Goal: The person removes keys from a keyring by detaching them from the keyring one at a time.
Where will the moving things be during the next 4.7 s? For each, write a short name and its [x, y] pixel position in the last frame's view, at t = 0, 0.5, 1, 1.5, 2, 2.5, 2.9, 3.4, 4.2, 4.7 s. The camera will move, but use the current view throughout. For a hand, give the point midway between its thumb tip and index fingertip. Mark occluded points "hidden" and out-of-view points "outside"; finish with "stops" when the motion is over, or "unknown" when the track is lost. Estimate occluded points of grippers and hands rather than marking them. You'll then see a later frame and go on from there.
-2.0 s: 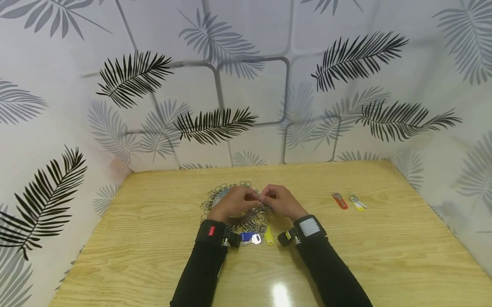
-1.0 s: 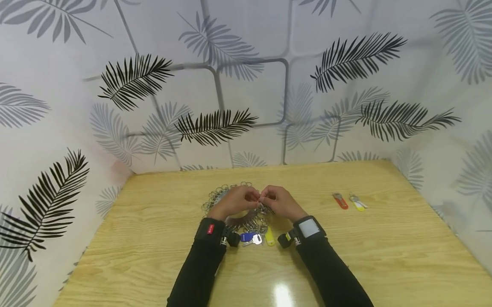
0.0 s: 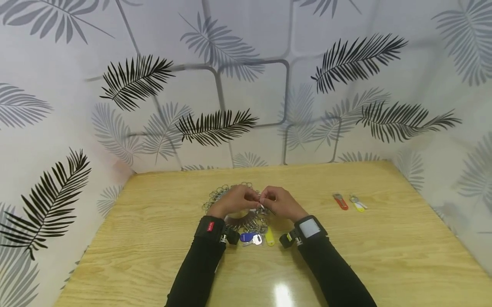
key with blue white-label tag: [264, 208] [262, 209] [262, 209] [262, 208] [262, 208] [261, 205] [258, 209] [259, 205] [304, 195] [322, 198]
left hand: [261, 200] [260, 200] [259, 202] [259, 202] [259, 203] [259, 196] [257, 193] [256, 189] [256, 182] [253, 182]
right hand: [261, 197] [260, 198] [260, 199] [260, 198] [261, 198] [260, 195] [259, 197] [260, 195] [303, 188] [321, 191]

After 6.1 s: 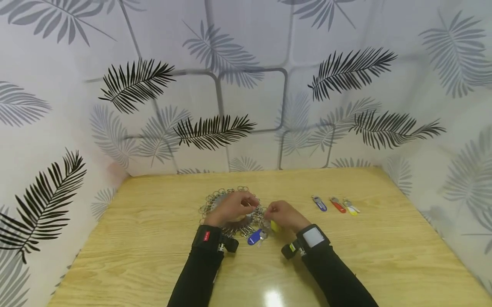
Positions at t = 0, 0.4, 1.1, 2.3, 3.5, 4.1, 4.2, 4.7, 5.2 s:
key with yellow tag: [272, 224] [271, 219] [268, 214] [265, 213] [267, 215] stops
right hand: [265, 212] [263, 206] [260, 200] stops

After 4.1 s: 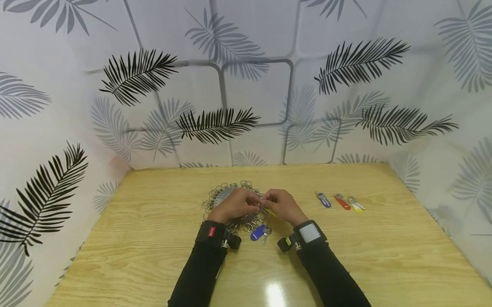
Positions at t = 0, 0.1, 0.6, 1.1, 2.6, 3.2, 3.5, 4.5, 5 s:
key with yellow tag: [270, 211] [269, 211] [267, 213] [269, 213] [260, 204] [284, 198] [307, 200] stops
left hand: [262, 203] [263, 203] [261, 201] [262, 200] [256, 188] [258, 190] [259, 190] [255, 192] [250, 194]
right hand: [261, 198] [261, 198] [260, 198] [260, 198] [261, 195] [285, 191] [308, 194] [276, 212] [263, 214]

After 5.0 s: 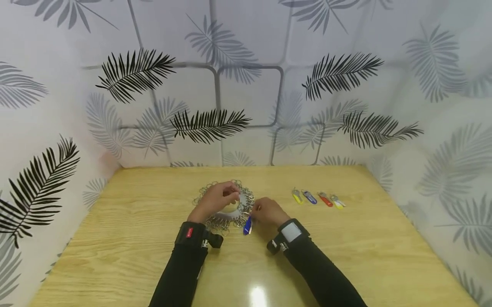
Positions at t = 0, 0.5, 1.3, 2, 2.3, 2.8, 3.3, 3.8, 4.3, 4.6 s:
key with solid blue tag: [248, 224] [246, 210] [251, 213] [254, 211] stops
left hand: [242, 191] [243, 195] [246, 204] [245, 204] [246, 203] stops
right hand: [253, 210] [251, 197] [247, 202] [246, 199] [245, 199] [247, 195] stops

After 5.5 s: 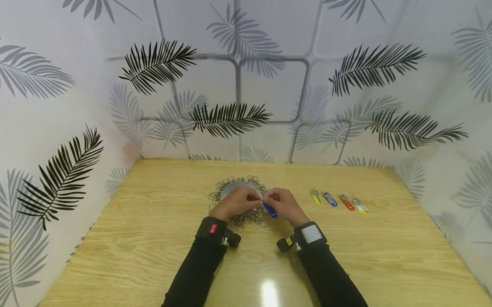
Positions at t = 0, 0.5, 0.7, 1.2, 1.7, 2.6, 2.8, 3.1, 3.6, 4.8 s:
key with solid blue tag: [270, 210] [270, 211] [261, 209] [266, 211] [268, 212] [268, 212] [269, 212] [269, 212] [268, 213] [304, 197]
right hand: [264, 195] [263, 197] [264, 197] [262, 196] [262, 197] [262, 197] [262, 196] [263, 196] [264, 198] [297, 184]

